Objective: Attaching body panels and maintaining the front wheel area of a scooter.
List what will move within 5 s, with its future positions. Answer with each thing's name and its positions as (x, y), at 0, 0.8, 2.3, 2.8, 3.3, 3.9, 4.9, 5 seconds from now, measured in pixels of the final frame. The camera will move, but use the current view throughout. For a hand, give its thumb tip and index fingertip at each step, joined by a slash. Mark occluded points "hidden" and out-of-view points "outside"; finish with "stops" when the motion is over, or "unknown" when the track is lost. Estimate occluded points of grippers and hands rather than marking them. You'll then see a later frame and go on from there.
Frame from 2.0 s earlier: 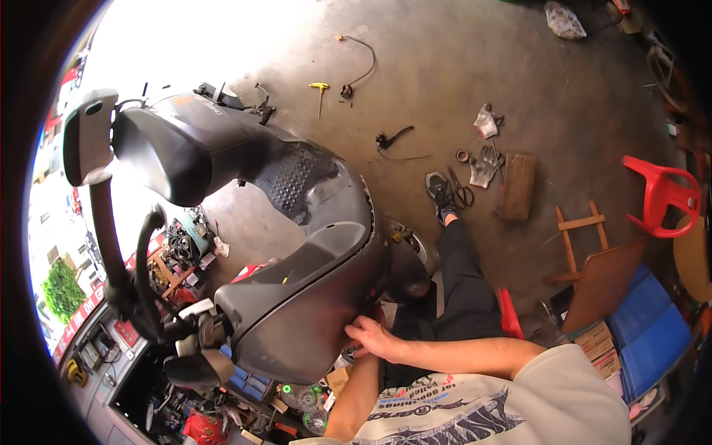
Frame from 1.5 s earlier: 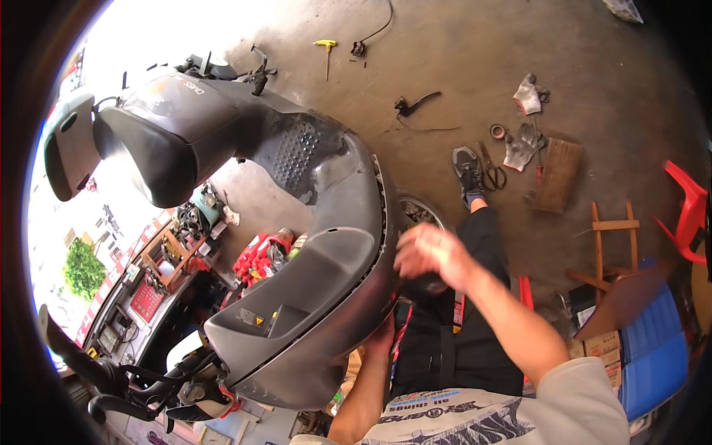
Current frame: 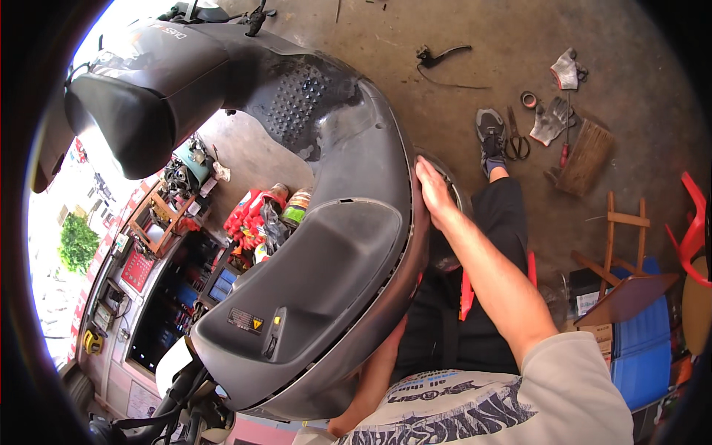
dark gray scooter front panel: (350, 356) (333, 330) (331, 327) (372, 316) (360, 324) (372, 325) (369, 335) (359, 338)
left hand: (380, 286)/(395, 270) (372, 289)/(386, 276) (359, 214)/(370, 199) (349, 172)/(362, 157) (353, 181)/(366, 170) (331, 182)/(368, 170) (355, 198)/(378, 180) (360, 226)/(379, 209)
right hand: (417, 161)/(416, 155) (432, 185)/(421, 186) (262, 410)/(235, 400) outside (240, 443)/outside outside outside outside

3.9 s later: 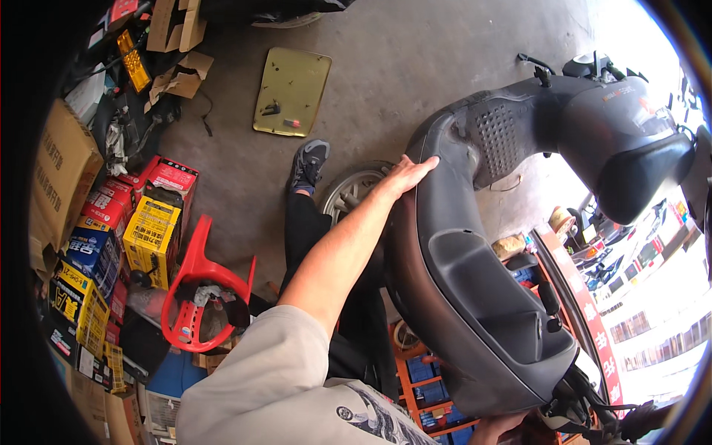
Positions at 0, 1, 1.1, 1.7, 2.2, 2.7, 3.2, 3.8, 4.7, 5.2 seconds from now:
dark gray scooter front panel: (445, 339) (456, 346) (457, 349) (476, 351) (484, 344) (486, 340) (494, 358) (487, 363) (495, 381) (483, 379)
left hand: (436, 161)/(408, 167) (411, 184)/(402, 183) (399, 211)/(397, 209) (400, 251)/(398, 229) (434, 305)/(452, 272) (439, 299)/(454, 277) (529, 377)/(546, 352) (491, 377)/(502, 343) (467, 384)/(472, 348) (454, 379)/(453, 341)
right hand: (516, 395)/(527, 390) (521, 390)/(532, 388) (532, 390)/(534, 383) (533, 391)/(532, 376) (511, 364)/(506, 348) (502, 355)/(499, 339) (522, 346)/(525, 331) (523, 346)/(524, 331) (507, 385)/(539, 376) (520, 386)/(540, 377)

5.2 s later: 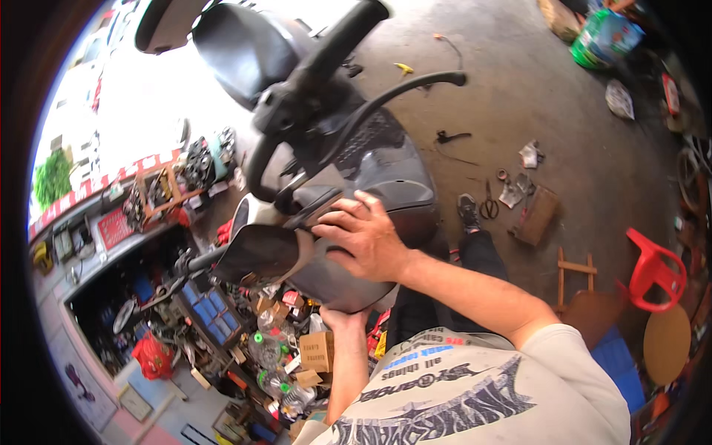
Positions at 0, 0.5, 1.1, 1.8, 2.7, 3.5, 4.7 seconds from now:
dark gray scooter front panel: (345, 278) (347, 266) (341, 269) (347, 266) (354, 275) (359, 263) (364, 256)
left hand: (325, 295)/(339, 274) (321, 297)/(337, 279) (324, 301)/(339, 285) (318, 299)/(337, 285) (317, 306)/(335, 293) (314, 296)/(335, 287) (339, 299)/(348, 279)
right hand: (335, 256)/(323, 228) (405, 211)/(399, 202) (392, 214)/(392, 207) (436, 203)/(428, 203) (416, 196)/(427, 209) (433, 201)/(425, 203) (396, 198)/(387, 182)

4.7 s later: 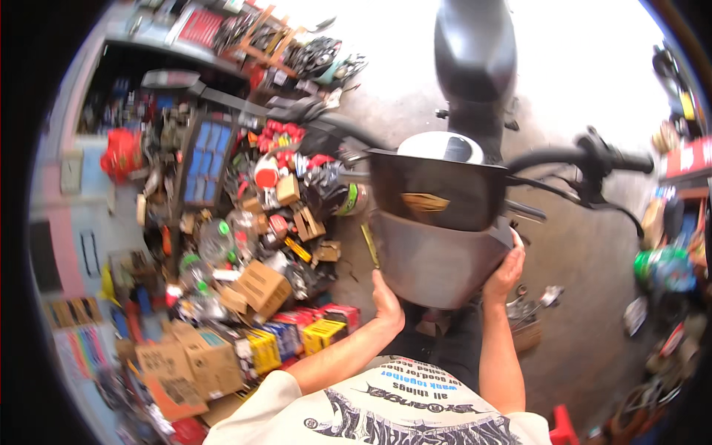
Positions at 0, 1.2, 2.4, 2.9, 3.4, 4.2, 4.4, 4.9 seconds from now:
dark gray scooter front panel: (439, 261) (444, 259) (442, 285) (438, 290) (449, 278) (458, 268) (428, 258) (445, 263)
left hand: (374, 272)/(391, 264) (391, 227)/(391, 218) (435, 210)/(436, 227) (435, 209)/(433, 216) (408, 238)/(420, 256) (388, 234)/(399, 230) (385, 230)/(394, 233) (387, 216)/(394, 221)
right hand: (518, 249)/(512, 231) (543, 236)/(529, 225) (499, 275)/(521, 246) (500, 278)/(522, 253) (513, 263)/(535, 240) (575, 253)/(571, 249) (519, 239)/(504, 229) (544, 241)/(543, 228)

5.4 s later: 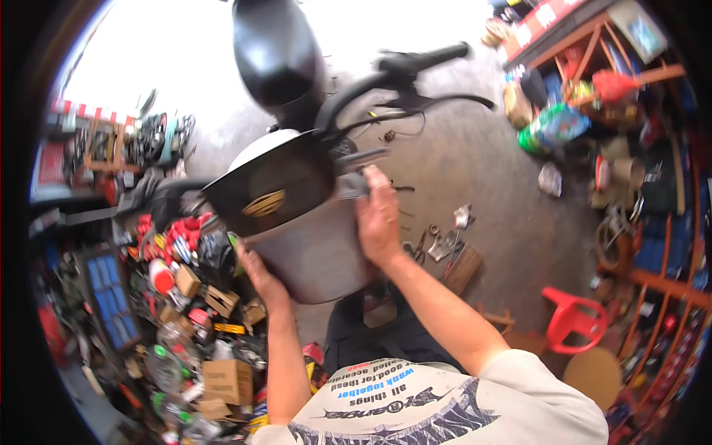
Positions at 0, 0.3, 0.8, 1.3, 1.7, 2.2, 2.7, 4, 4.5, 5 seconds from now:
dark gray scooter front panel: (314, 254) (339, 248) (334, 255) (330, 272) (341, 265) (345, 260) (351, 244) (342, 248) (309, 232) (309, 236)
left hand: (250, 256)/(241, 242) (252, 271)/(228, 261) (260, 261)/(245, 250) (241, 286)/(242, 270) (249, 280)/(250, 263) (250, 278)/(249, 259) (257, 271)/(245, 257) (294, 259)/(269, 234) (295, 297)/(302, 293) (313, 275)/(322, 262)
right hand: (360, 200)/(370, 173) (375, 248)/(387, 219) (372, 228)/(369, 234) (351, 210)/(356, 228) (359, 211)/(368, 225) (369, 217)/(370, 233) (378, 221)/(375, 224) (390, 231)/(390, 224) (374, 257)/(362, 255) (380, 259)/(369, 258)

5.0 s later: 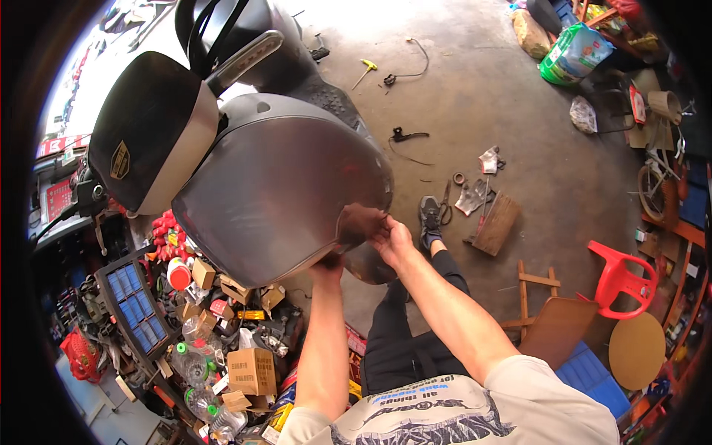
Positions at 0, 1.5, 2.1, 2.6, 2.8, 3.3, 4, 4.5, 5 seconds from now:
wooden block stool: (495, 225) (495, 225) (495, 225) (495, 225) (495, 225) (496, 210) (459, 249) (455, 264) (450, 266)
scooter front wheel with gray fender: (369, 264) (369, 264) (369, 264) (363, 248) (361, 244) (359, 241) (354, 237) (342, 229) (350, 201)
left hand: (311, 243)/(321, 227) (352, 323)/(355, 321) (366, 287)/(360, 279) (343, 271)/(334, 263) (342, 273)/(334, 265) (342, 277)/(333, 270) (362, 276)/(332, 269) (331, 278)/(308, 270) (311, 272)/(307, 270)
right hand: (390, 215)/(377, 215) (467, 289)/(464, 289) (533, 290)/(531, 290) (518, 234)/(521, 231) (521, 223)/(527, 219) (513, 214)/(511, 211) (449, 254)/(447, 249) (431, 294)/(431, 292) (422, 258)/(423, 257)

